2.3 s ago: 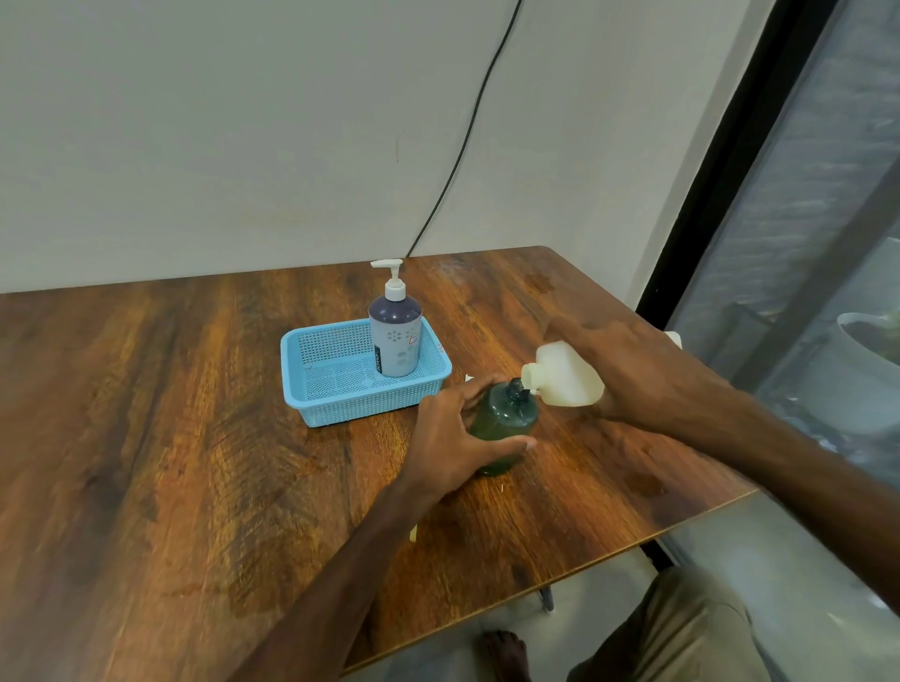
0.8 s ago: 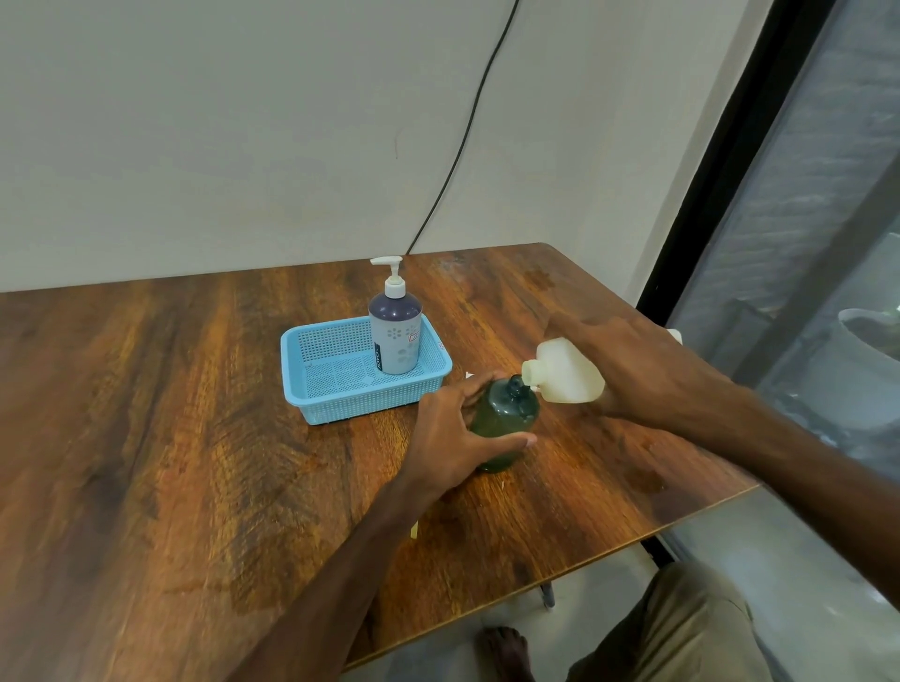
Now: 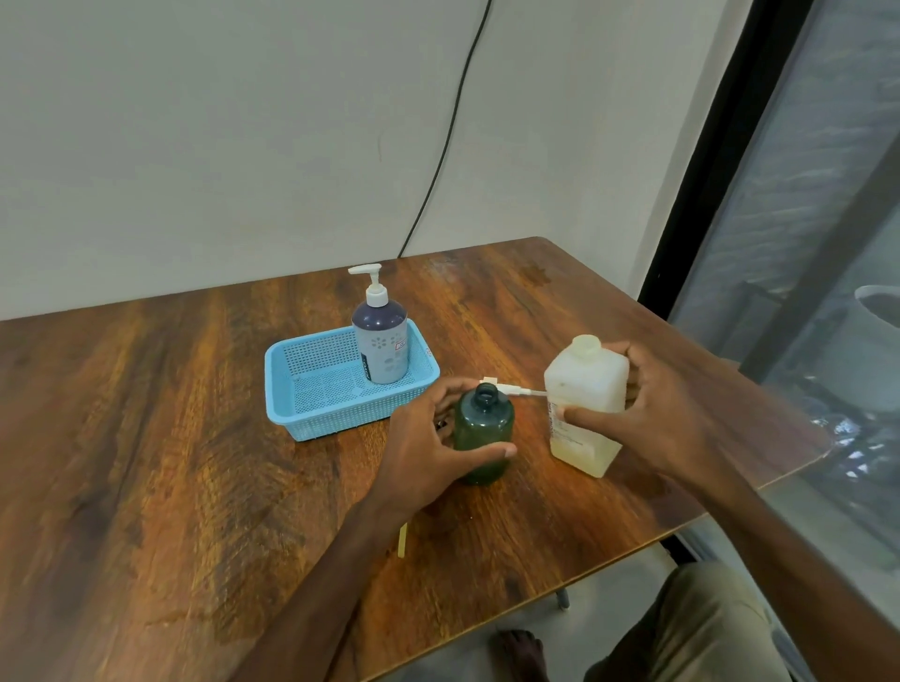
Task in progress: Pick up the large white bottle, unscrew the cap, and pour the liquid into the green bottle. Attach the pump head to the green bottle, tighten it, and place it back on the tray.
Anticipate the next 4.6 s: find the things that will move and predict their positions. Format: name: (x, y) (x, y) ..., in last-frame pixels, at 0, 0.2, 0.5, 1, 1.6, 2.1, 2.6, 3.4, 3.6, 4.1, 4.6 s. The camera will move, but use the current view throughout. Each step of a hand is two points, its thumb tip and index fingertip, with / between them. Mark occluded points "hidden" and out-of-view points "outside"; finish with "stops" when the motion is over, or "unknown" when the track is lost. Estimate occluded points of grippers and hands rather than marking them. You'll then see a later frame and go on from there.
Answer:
large white bottle: (585, 404) (607, 396) (621, 394) (608, 395) stops
green bottle: (484, 433) (483, 433) (481, 426) (465, 420) stops
white pump head with tube: (512, 389) (512, 389) (512, 389) (512, 389) (497, 350) (485, 315) (474, 258) (474, 353) (469, 350) (494, 274) (475, 361)
left hand: (511, 449)/(479, 381) (512, 450)/(478, 382) (515, 444)/(473, 376) (503, 436)/(460, 373) (499, 439)/(459, 375) (498, 439)/(456, 374) (499, 441)/(460, 376) (501, 438)/(465, 377) (499, 436)/(465, 377) (498, 438)/(463, 376) (480, 456)/(438, 384)
right hand: (565, 412)/(596, 348) (578, 408)/(617, 351) (581, 406)/(631, 347) (523, 352)/(525, 310) (483, 378)/(487, 381) (474, 309)/(481, 283) (472, 252)/(477, 203) (470, 358)/(480, 326) (467, 355)/(479, 324) (495, 266)/(493, 231) (468, 353)/(477, 352)

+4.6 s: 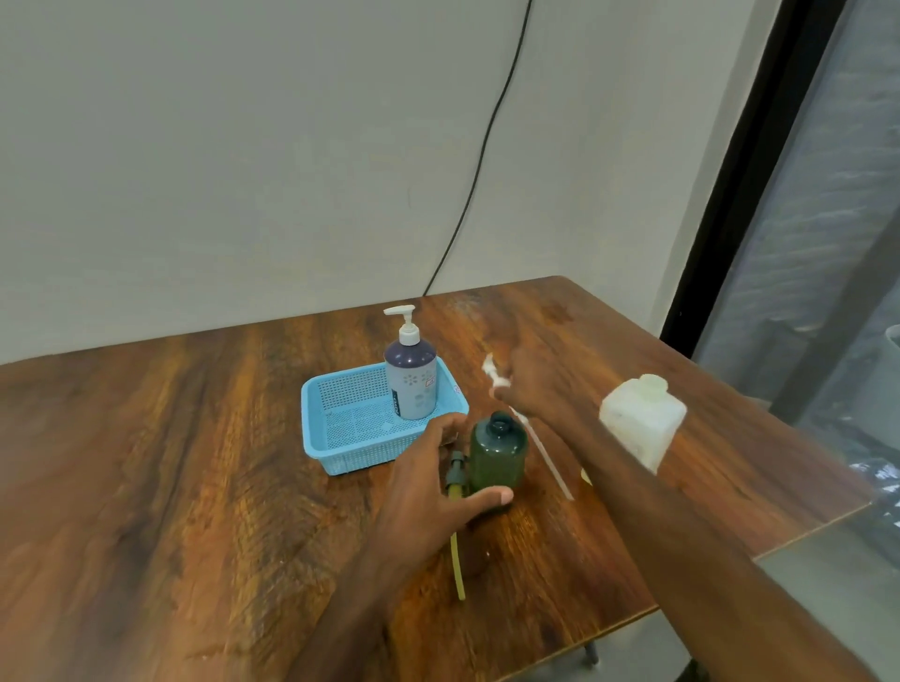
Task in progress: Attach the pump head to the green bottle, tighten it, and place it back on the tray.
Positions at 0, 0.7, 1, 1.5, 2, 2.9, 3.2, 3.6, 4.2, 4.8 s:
green pump head with yellow tube: (456, 485) (438, 474) (432, 438) (501, 354) (533, 287) (503, 405) stops
left hand: (514, 494)/(471, 421) (437, 484)/(435, 490) (440, 449)/(423, 433) (513, 372)/(495, 351) (544, 457)/(500, 398) (519, 467)/(491, 403) (513, 470)/(487, 396) (547, 420)/(509, 397) (531, 434)/(510, 368) (532, 424)/(491, 356)
right hand: (498, 390)/(507, 389) (517, 398)/(511, 390) (492, 382)/(484, 380) (514, 339)/(526, 310) (528, 288)/(563, 227) (486, 428)/(505, 377) (482, 442)/(505, 392) (485, 460)/(501, 404) stops

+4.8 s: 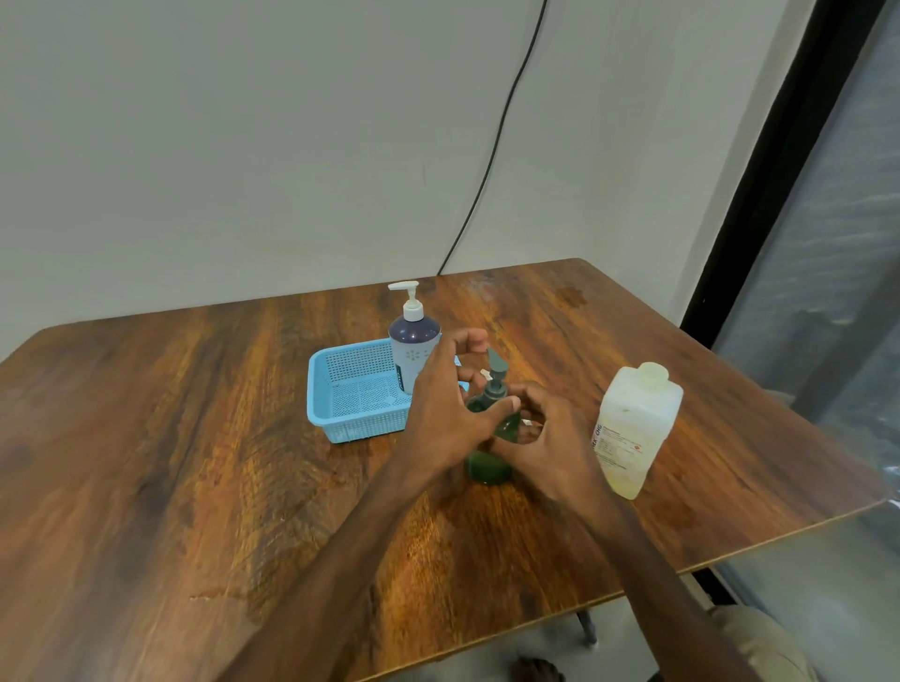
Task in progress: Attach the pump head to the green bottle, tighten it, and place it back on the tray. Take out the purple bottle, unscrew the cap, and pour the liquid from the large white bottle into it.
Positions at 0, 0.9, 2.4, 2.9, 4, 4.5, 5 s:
green bottle: (492, 439) (492, 440) (492, 435) (405, 398) (344, 372) stops
green pump head with yellow tube: (496, 381) (496, 382) (497, 385) (395, 337) (339, 326) stops
purple pump bottle: (415, 350) (415, 350) (415, 350) (415, 350) (415, 350) (409, 352) (448, 342)
left hand: (524, 403)/(486, 335) (515, 402)/(499, 372) (526, 454)/(495, 399) (435, 404)/(398, 363) (361, 380)/(341, 342) (363, 379)/(338, 346) (352, 361)/(326, 327)
right hand: (474, 436)/(493, 390) (474, 437)/(493, 393) (488, 473)/(520, 414) (456, 453)/(459, 419) (416, 408)/(422, 385) (393, 359)/(422, 318) (439, 351)/(480, 294)

